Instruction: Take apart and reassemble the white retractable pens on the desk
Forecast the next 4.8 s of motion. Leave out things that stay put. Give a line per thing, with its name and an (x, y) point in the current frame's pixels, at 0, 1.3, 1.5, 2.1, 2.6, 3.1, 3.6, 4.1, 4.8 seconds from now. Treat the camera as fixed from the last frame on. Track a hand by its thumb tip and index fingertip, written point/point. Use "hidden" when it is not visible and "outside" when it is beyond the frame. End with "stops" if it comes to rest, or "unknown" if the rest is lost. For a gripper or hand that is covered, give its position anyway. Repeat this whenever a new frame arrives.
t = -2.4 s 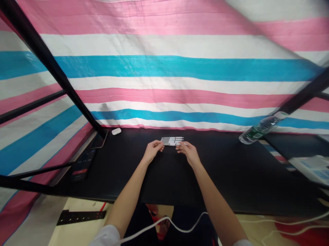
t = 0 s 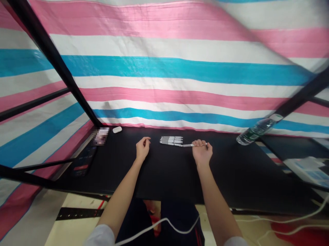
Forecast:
white retractable pen: (194, 145) (178, 145) (172, 147) (169, 151) (171, 150) (171, 147) (171, 146) (171, 146) (170, 157)
white retractable pen: (172, 138) (172, 138) (172, 138) (172, 138) (172, 138) (172, 138) (172, 138) (172, 138) (171, 149)
left hand: (148, 140)/(151, 139) (157, 144)/(160, 142) (163, 149)/(166, 149) (159, 150)/(162, 149) (161, 149)/(162, 149) (161, 147)/(162, 147) (159, 147)/(160, 144) (160, 146)/(160, 141) (169, 151)/(170, 143)
right hand: (208, 141)/(205, 146) (186, 139)/(183, 141) (177, 145)/(175, 145) (175, 151)/(172, 150) (178, 150)/(176, 149) (179, 148)/(178, 147) (182, 146)/(180, 144) (181, 145)/(182, 141) (174, 149)/(174, 142)

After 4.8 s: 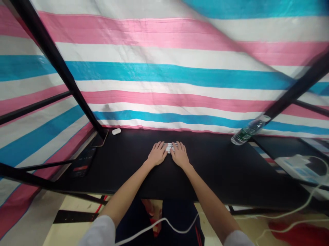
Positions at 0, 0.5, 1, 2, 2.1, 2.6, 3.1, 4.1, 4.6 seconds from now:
white retractable pen: (168, 157) (167, 165) (167, 168) stops
white retractable pen (main barrel): (169, 143) (168, 155) (168, 154) (168, 148) (168, 148) (170, 141) stops
white retractable pen: (168, 150) (168, 157) (166, 155) stops
bunch of white pens: (169, 148) (167, 162) stops
left hand: (167, 151)/(168, 144) (165, 165)/(166, 155) (163, 155)/(163, 152) (162, 149)/(163, 148) (162, 148)/(164, 148) (161, 145)/(162, 142) (166, 151)/(167, 153) (160, 140)/(161, 140) (159, 137)/(159, 143)
right hand: (171, 149)/(171, 142) (171, 163)/(170, 154) (174, 153)/(173, 152) (174, 147)/(174, 148) (174, 146)/(174, 148) (178, 140)/(177, 142) (180, 140)/(178, 141) (178, 140)/(176, 140) (177, 140)/(175, 141)

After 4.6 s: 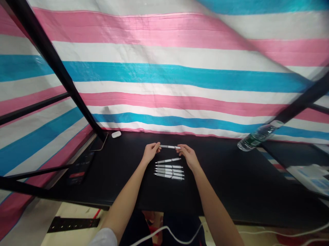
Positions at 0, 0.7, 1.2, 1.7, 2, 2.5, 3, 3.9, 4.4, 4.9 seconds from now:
white retractable pen (main barrel): (172, 147) (172, 146) (173, 146) (173, 147) (173, 147) (173, 147) (174, 147) (175, 149) (179, 149) (179, 149)
grey pen grip section: hidden hidden hidden hidden hidden hidden hidden (162, 145) (154, 144) (155, 143)
left hand: (160, 142)/(161, 148) (163, 146)/(163, 144) (163, 146)/(162, 141) (163, 145)/(163, 144) (163, 146)/(163, 145) (162, 145)/(162, 147) (163, 146)/(162, 148) (162, 145)/(161, 144) (153, 145)/(153, 144) (159, 144)/(158, 140)

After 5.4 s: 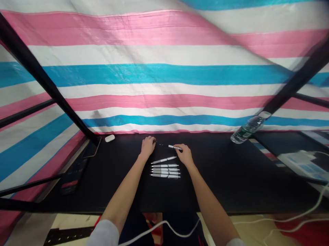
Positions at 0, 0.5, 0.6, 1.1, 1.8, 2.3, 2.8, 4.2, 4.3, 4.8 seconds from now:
white retractable pen (main barrel): (174, 148) (175, 147) (176, 147) (174, 148) (173, 148) (172, 149) (173, 148) (183, 148) stops
left hand: (155, 142)/(156, 141) (154, 142)/(157, 143) (154, 144)/(157, 143) (156, 147)/(158, 147) (157, 148)/(159, 148) (158, 149)/(161, 149) (159, 149)/(160, 150) (147, 148)/(150, 146) stops
right hand: (177, 148)/(173, 147) (178, 148)/(174, 146) (178, 148)/(174, 146) (176, 149)/(172, 147) (176, 149)/(172, 147) (175, 149)/(171, 148) (176, 149)/(172, 147) (183, 149)/(182, 148) stops

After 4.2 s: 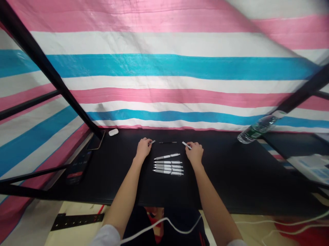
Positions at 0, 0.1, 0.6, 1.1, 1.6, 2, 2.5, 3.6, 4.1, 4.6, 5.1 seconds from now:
white retractable pen (main barrel): (187, 145) (187, 145) (187, 146) (187, 143) (186, 143) (186, 144) (186, 141) (186, 139) (185, 138) (185, 142) (185, 146)
grey pen grip section: (153, 142) (153, 142) (153, 142) (149, 139) (149, 141) (150, 139) (152, 138) (153, 137) (153, 135) (151, 137) (151, 143)
left hand: (151, 143)/(153, 142) (151, 143)/(153, 143) (152, 143)/(154, 142) (149, 135)/(152, 136) (152, 135)/(151, 136) (154, 139)/(150, 138) (156, 140)/(154, 138) (156, 138)/(154, 137) (155, 138)/(155, 135) (153, 138)/(154, 136) (152, 143)/(153, 141)
right hand: (187, 146)/(186, 145) (188, 146)/(187, 145) (188, 147)/(186, 146) (189, 138)/(185, 139) (186, 140)/(185, 141) (183, 142)/(185, 141) (183, 142)/(186, 141) (183, 140)/(182, 138) (183, 141)/(182, 137) unknown

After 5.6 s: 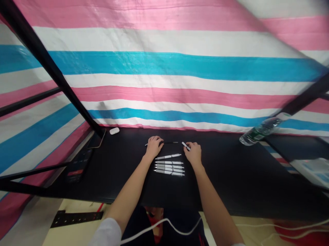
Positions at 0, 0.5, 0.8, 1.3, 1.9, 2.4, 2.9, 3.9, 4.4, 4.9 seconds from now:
grey pen grip section: (147, 144) (147, 144) (147, 144) (147, 144) (147, 144) (147, 144) (147, 144) (147, 144) (150, 142) (153, 139)
left hand: (163, 143)/(164, 142) (162, 141)/(163, 143) (163, 142)/(165, 143) (163, 140)/(163, 141) (161, 137)/(160, 140) (157, 136)/(156, 135) (161, 139)/(161, 138) (166, 142)/(165, 141) (157, 138)/(158, 136) (154, 140)/(154, 141)
right hand: (185, 147)/(185, 144) (186, 144)/(185, 142) (180, 142)/(179, 140) (180, 142)/(179, 141) (182, 141)/(181, 140) (186, 139)/(186, 139) (185, 140)/(185, 140) (182, 141)/(182, 141) (183, 141)/(183, 141) (184, 141)/(184, 140)

